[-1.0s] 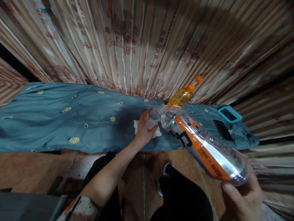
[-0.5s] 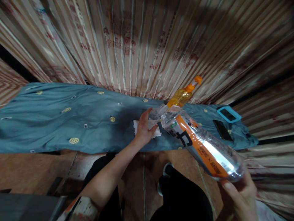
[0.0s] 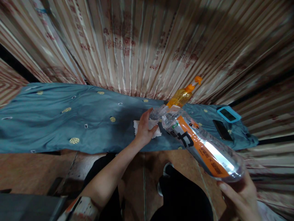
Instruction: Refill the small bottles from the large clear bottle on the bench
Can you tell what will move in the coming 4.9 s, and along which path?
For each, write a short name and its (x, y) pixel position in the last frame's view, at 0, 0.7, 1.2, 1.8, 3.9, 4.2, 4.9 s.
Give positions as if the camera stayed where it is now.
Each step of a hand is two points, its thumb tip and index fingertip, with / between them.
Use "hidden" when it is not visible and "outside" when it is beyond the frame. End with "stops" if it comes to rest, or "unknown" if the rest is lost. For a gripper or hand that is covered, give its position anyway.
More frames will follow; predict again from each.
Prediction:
right hand: (212, 175)/(226, 151) (212, 170)/(222, 145) (214, 170)/(222, 141) (208, 172)/(219, 145) unknown

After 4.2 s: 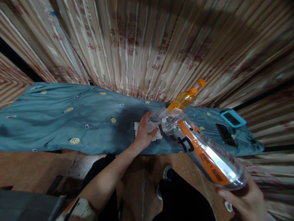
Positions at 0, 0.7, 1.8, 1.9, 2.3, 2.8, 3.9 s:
right hand: (213, 182)/(223, 155) (214, 183)/(225, 157) (216, 183)/(226, 155) (214, 182)/(226, 154) (215, 183)/(227, 155) (214, 184)/(229, 155) (217, 185)/(231, 160)

